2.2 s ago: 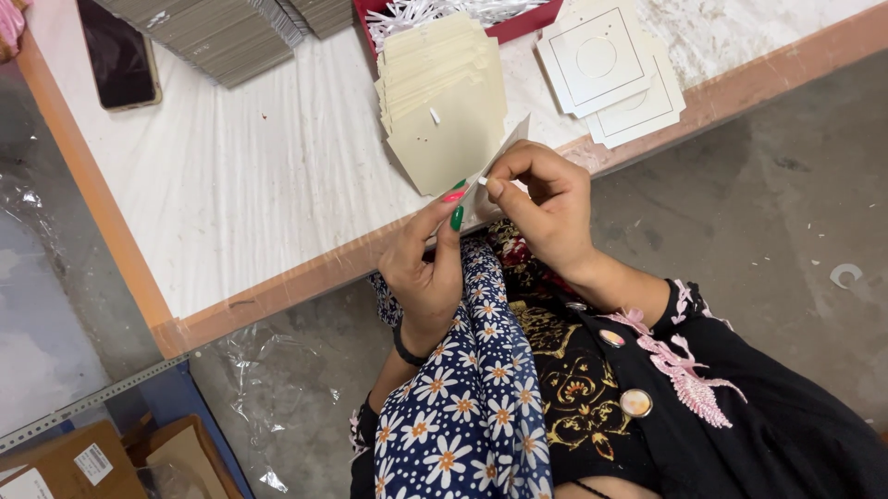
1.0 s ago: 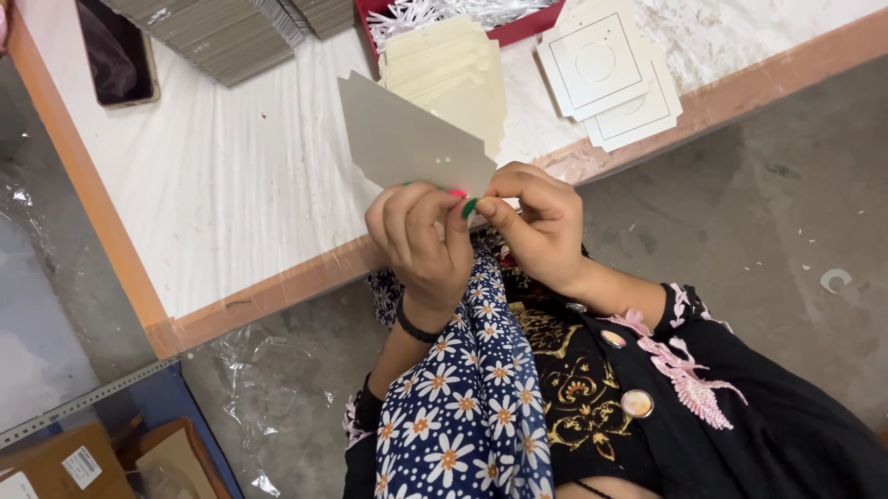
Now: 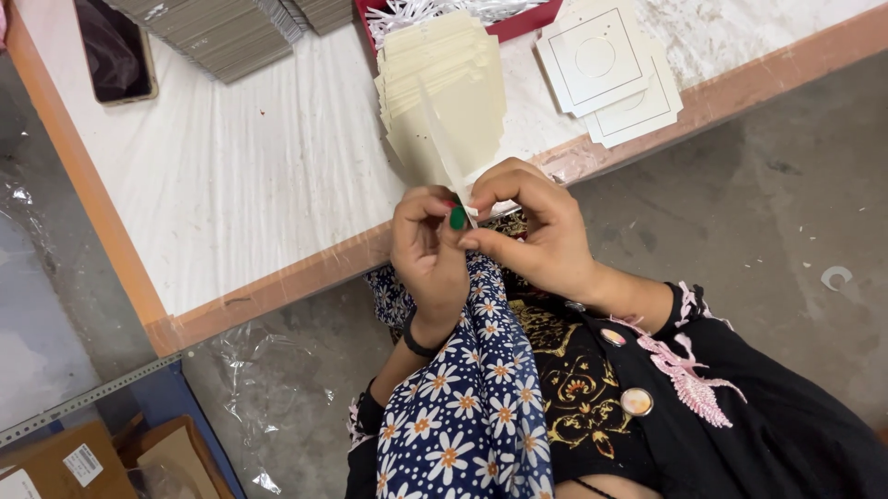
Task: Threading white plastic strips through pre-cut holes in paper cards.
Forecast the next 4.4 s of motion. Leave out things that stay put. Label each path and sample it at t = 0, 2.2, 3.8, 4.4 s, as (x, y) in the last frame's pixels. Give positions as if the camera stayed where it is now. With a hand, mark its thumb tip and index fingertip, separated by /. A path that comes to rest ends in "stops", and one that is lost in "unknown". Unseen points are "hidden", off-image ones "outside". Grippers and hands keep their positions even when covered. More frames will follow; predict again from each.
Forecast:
cream die-cut paper card: (444, 152) (442, 118) stops
white plastic strip: (470, 211) (434, 99) stops
left hand: (457, 213)/(449, 205) (456, 179)/(450, 150) (418, 187)/(418, 168) (487, 205)/(486, 202)

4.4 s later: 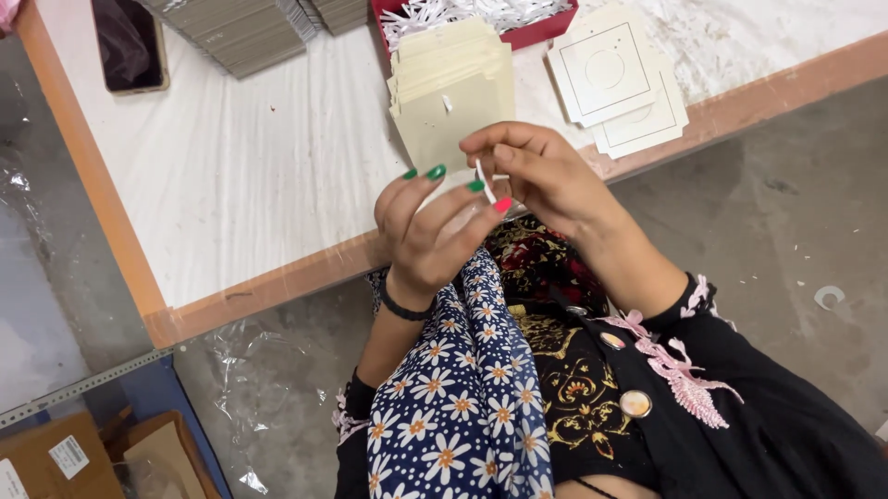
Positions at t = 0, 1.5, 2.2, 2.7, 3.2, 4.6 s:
cream die-cut paper card: (605, 69) (605, 69) (588, 82) (604, 71) (607, 89) (486, 178)
white plastic strip: (484, 182) (470, 213) hidden hidden hidden (475, 204)
left hand: (497, 210)/(497, 206) (456, 207)/(454, 197) (426, 198)/(416, 174) (418, 200)/(408, 178) (447, 204)/(433, 172) (464, 208)/(460, 191)
right hand: (492, 151)/(473, 153) (485, 212)/(485, 202) (593, 40)/(597, 33) (638, 28)/(630, 16) (608, 16)/(605, 9) (483, 205)/(480, 195)

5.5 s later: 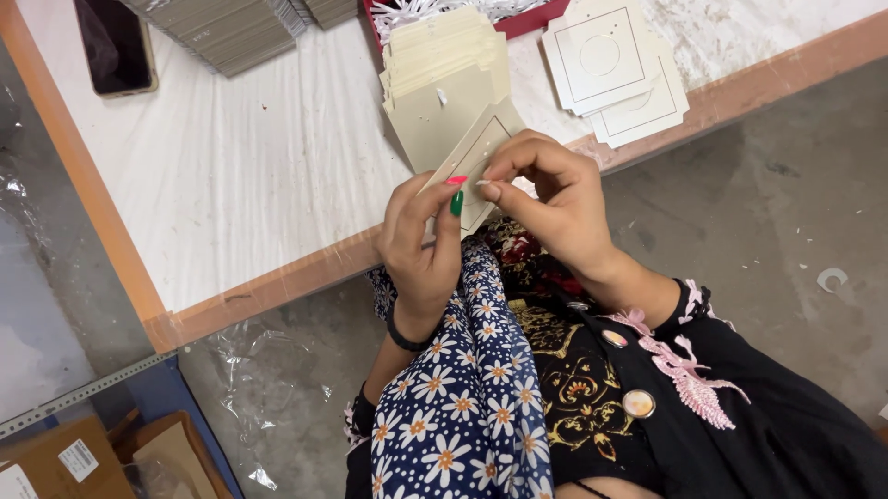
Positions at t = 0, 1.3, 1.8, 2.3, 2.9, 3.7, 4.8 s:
cream die-cut paper card: (475, 159) (478, 164) (480, 161) (493, 163) (491, 160) (434, 119) (461, 135)
white plastic strip: (481, 183) (467, 196) (472, 200) (485, 178) (482, 168) (487, 194) (456, 207)
left hand: (454, 198)/(453, 180) (449, 196)/(448, 186) (459, 196)/(452, 191) (451, 202)/(448, 175) (451, 201)/(461, 175) (484, 226)/(470, 196) (431, 206)/(430, 196)
right hand: (489, 192)/(490, 181) (477, 204)/(475, 197) (475, 208)/(470, 192) (498, 181)/(501, 180) (493, 172)/(498, 172) (495, 189)/(495, 179) (468, 210)/(467, 200)

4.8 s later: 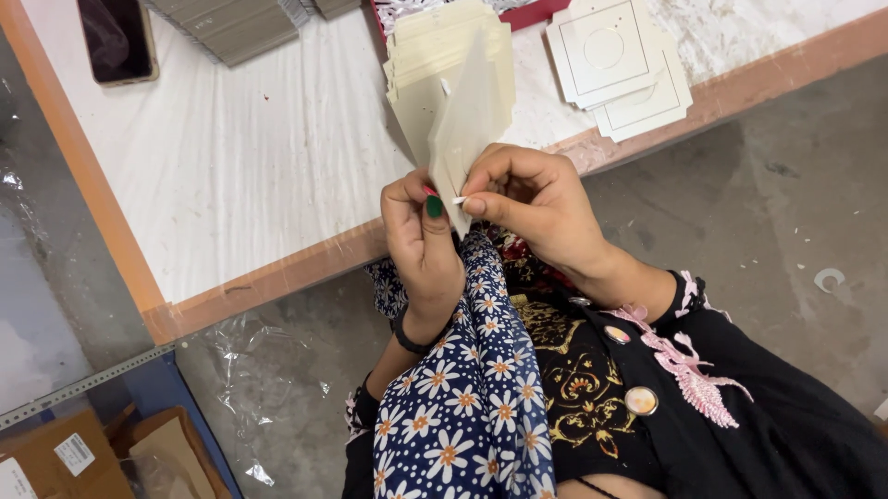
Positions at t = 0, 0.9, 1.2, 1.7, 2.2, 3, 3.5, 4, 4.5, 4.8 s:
cream die-cut paper card: (465, 128) (444, 141) (425, 186) (414, 189) (433, 111) (445, 110) stops
white plastic strip: (459, 201) (455, 205) (463, 209) (449, 135) (440, 82) (440, 91) stops
white plastic strip: hidden hidden hidden hidden hidden hidden outside (492, 113) (484, 178) (468, 182)
left hand: (433, 200)/(432, 190) (458, 206)/(451, 199) (462, 212)/(445, 211) (465, 216)/(450, 212) (488, 179)/(483, 168) (470, 180)/(467, 175) (460, 176)/(456, 169) (477, 170)/(484, 165) (470, 188)/(465, 184) (458, 189)/(427, 157)
right hand: (471, 204)/(470, 195) (480, 205)/(475, 200) (477, 230)/(475, 205) (482, 219)/(479, 201) (453, 98)/(465, 81) outside outside (499, 120)/(499, 126) (483, 190)/(476, 181) (471, 205)/(465, 182)

